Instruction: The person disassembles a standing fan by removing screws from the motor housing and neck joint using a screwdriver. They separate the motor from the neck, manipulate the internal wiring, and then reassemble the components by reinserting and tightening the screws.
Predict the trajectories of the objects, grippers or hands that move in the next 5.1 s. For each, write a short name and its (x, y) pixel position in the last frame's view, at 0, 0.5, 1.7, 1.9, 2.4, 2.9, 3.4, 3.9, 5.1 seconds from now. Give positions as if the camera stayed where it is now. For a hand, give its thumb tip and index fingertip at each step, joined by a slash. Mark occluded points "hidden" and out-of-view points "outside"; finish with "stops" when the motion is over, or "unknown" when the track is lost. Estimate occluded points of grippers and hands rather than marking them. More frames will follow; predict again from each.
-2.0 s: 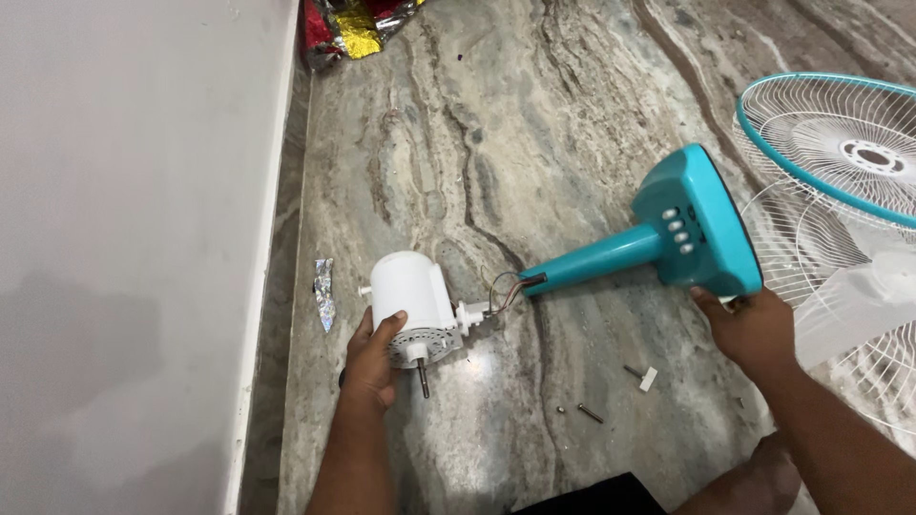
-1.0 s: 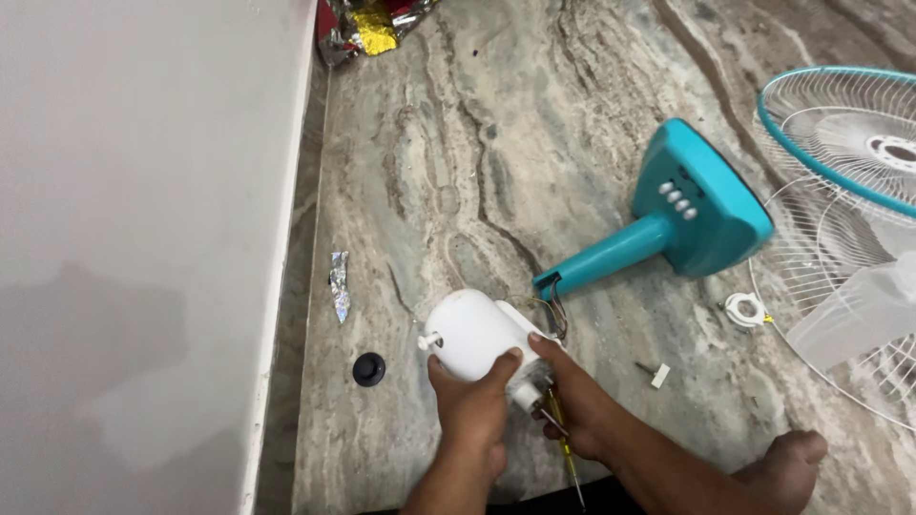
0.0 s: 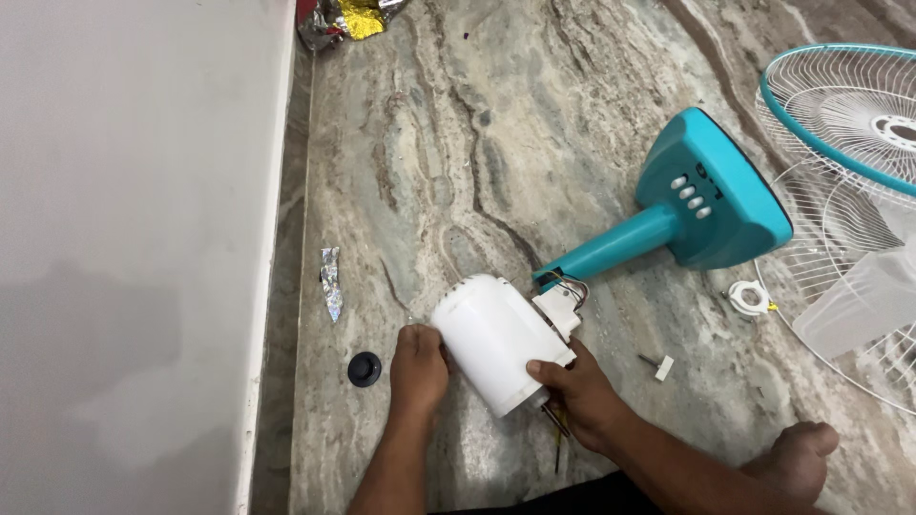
white fan motor housing: (497, 342) (498, 339) (453, 338) (431, 329) (435, 313) (439, 326) (441, 328) (442, 328) (417, 320)
teal fan base with neck: (677, 219) (677, 219) (677, 219) (677, 219) (690, 205) (706, 224) (679, 227) (680, 241) (675, 261)
yellow-handled screwdriver: (560, 439) (563, 442) (586, 434) hidden hidden hidden hidden hidden hidden
left hand: (429, 328)/(441, 334) (426, 325)/(446, 356) (455, 322)/(449, 326) (446, 322)/(418, 308) (455, 305)/(409, 293) (440, 305)/(430, 320) (442, 307)/(431, 326) (448, 306)/(428, 307) (533, 348)/(506, 322)
right hand: (533, 363)/(539, 335) (539, 355)/(534, 341) (521, 376)/(524, 358) (586, 317)/(598, 324) (724, 191)/(797, 166) (778, 276)/(807, 260) (756, 325)/(769, 305) (711, 291)/(747, 258) (726, 284)/(733, 272)

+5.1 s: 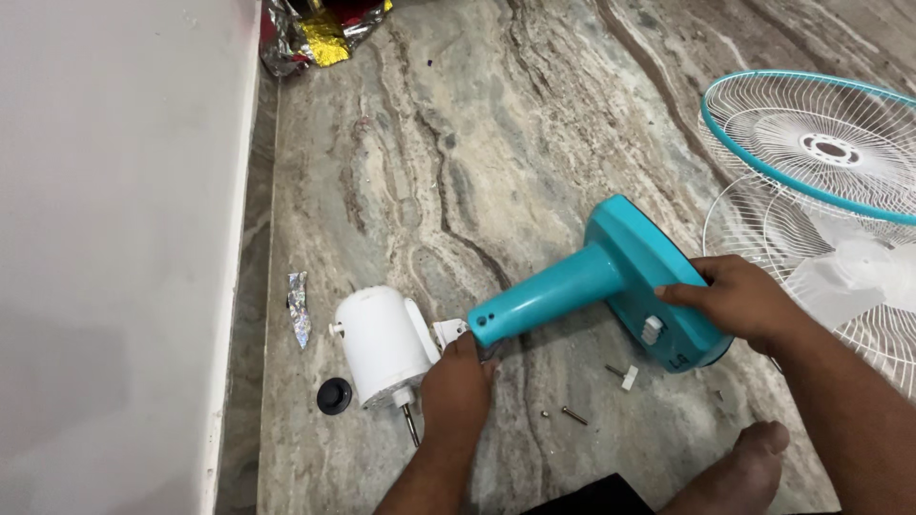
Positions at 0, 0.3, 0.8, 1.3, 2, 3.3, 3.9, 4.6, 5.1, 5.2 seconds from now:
teal fan base with neck: (618, 276) (626, 273) (623, 268) (626, 268) (637, 264) (627, 272) (624, 271) (620, 275) (607, 275) (606, 274)
left hand: (497, 364)/(470, 340) (487, 347)/(479, 342) (488, 364)/(466, 316) (459, 352)/(479, 354) (474, 341)/(482, 342) (457, 330)/(470, 328) (474, 329)/(480, 331) (468, 331)/(475, 331) (479, 329)/(491, 328) (481, 335)/(475, 347)
right hand: (667, 294)/(674, 281) (672, 294)/(680, 286) (665, 296)/(677, 286) (666, 292)/(675, 268) (684, 285)/(698, 271) (672, 292)/(683, 278) (664, 292)/(677, 275) (660, 297)/(671, 277) (641, 295)/(653, 273) (640, 293)/(652, 274)

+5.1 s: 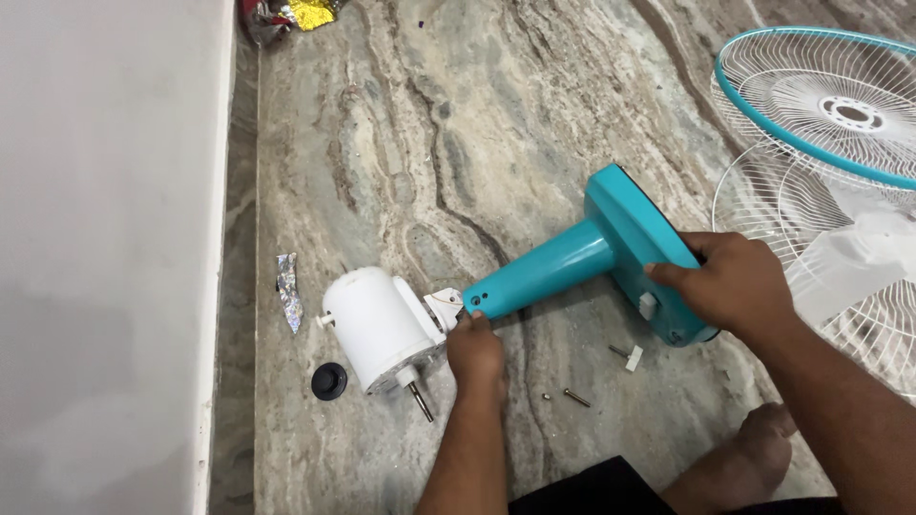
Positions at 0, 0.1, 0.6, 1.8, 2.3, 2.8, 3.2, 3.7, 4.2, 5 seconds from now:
white fan motor housing: (381, 328) (381, 328) (373, 319) (369, 327) (366, 321) (383, 320) (395, 314) (405, 311) (419, 310) (421, 313)
teal fan base with neck: (615, 250) (615, 249) (613, 249) (617, 244) (613, 248) (623, 244) (624, 251) (623, 253) (633, 247) (635, 245)
left hand: (480, 308)/(493, 307) (482, 314)/(476, 327) (437, 297)/(437, 258) (463, 328)/(459, 326) (453, 326)/(446, 299) (406, 324)/(380, 322) (405, 324)/(384, 316) (416, 332)/(396, 306) (431, 326)/(403, 305) (432, 327)/(413, 310)
right hand: (652, 272)/(665, 248) (651, 270)/(664, 249) (648, 268)/(660, 247) (656, 266)/(671, 247) (655, 269)/(671, 245) (656, 276)/(670, 253) (664, 280)/(677, 268) (676, 285)/(683, 264) (673, 286)/(687, 269) (647, 276)/(674, 247)

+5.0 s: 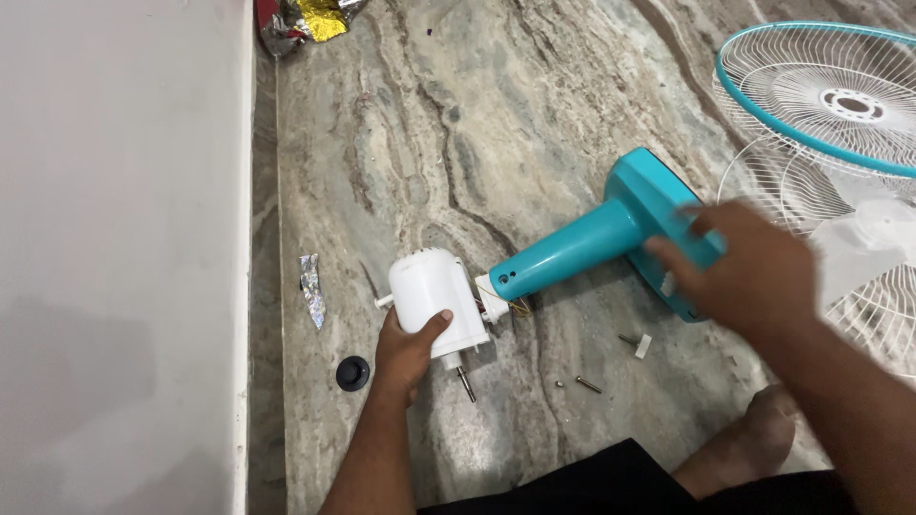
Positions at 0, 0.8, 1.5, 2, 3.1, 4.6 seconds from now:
teal fan base with neck: (640, 230) (656, 242) stops
screw with white wing knob: (640, 345) (600, 317) (565, 292) (578, 308) hidden hidden
left hand: (448, 315)/(429, 300) (453, 320)/(425, 295) (459, 333)/(412, 306) (459, 331)/(412, 305) (462, 329)/(413, 305) (461, 323)/(414, 304)
right hand: (653, 258)/(678, 230) (592, 332)/(597, 343) (566, 298)/(561, 281) (581, 322)/(586, 313) (523, 297)/(521, 292) (570, 316)/(518, 285)

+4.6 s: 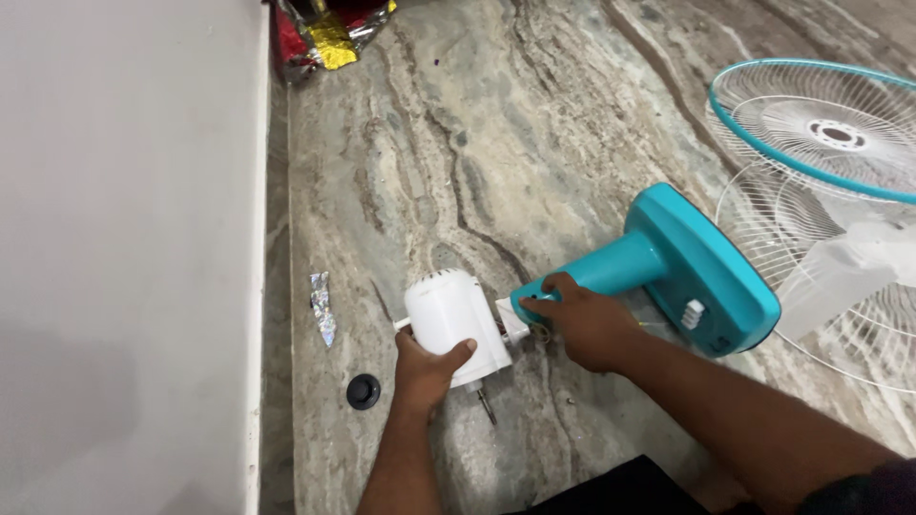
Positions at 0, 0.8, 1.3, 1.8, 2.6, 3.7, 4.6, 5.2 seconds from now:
white fan motor housing: (457, 328) (454, 321) (448, 317) (440, 318) (471, 384) (439, 361) (493, 460) (502, 459)
teal fan base with neck: (661, 262) (661, 262) (661, 262) (657, 253) (635, 226) (630, 239) (604, 258) (615, 266)
left hand: (473, 344)/(425, 325) (470, 334)/(455, 322) (522, 339)/(491, 283) (514, 316)/(502, 281) (533, 343)/(514, 332) (505, 333)/(511, 314) (526, 360)/(519, 371) (531, 325)/(526, 358)
right hand: (580, 337)/(528, 306) (579, 406)/(566, 404) (584, 319)/(580, 328) (587, 309)/(581, 323) (593, 292)/(587, 301) (630, 273)/(681, 273) (612, 270)/(646, 233) (544, 396)/(537, 344)

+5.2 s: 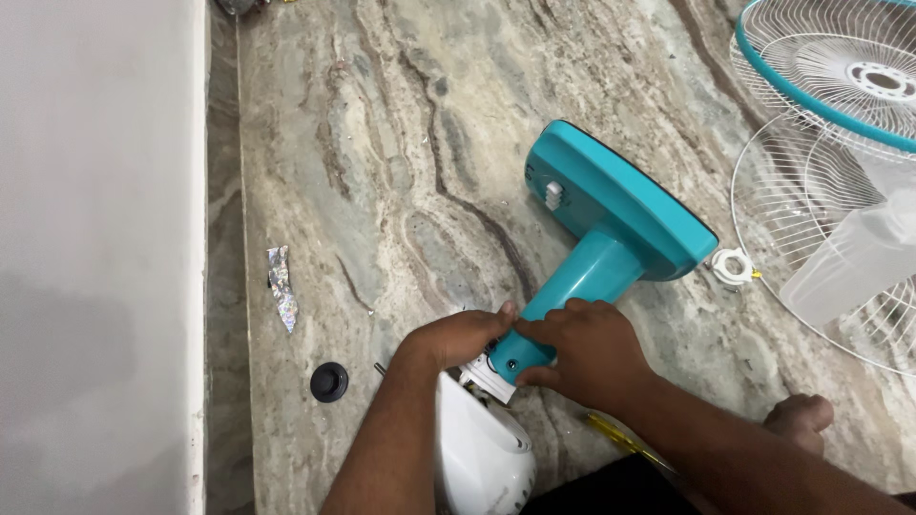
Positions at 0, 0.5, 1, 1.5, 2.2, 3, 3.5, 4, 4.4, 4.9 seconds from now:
teal fan base with neck: (610, 243) (611, 247) (609, 244) (595, 233) (585, 224) stops
left hand: (513, 306)/(509, 339) (519, 301)/(511, 345) (536, 316)/(516, 359) (537, 327)/(529, 341) (522, 338)/(497, 323) (523, 325)/(486, 314) (521, 322)/(500, 318) (502, 313)/(509, 320) (506, 345)/(505, 314) (502, 346)/(506, 315)
right hand: (524, 389)/(518, 330) (532, 401)/(519, 343) (539, 397)/(532, 349) (530, 390)/(539, 344) (532, 376)/(524, 312) (519, 365)/(516, 353) (516, 369)/(515, 349) (516, 364)/(510, 351) (516, 358)/(515, 346) (520, 367)/(514, 351)

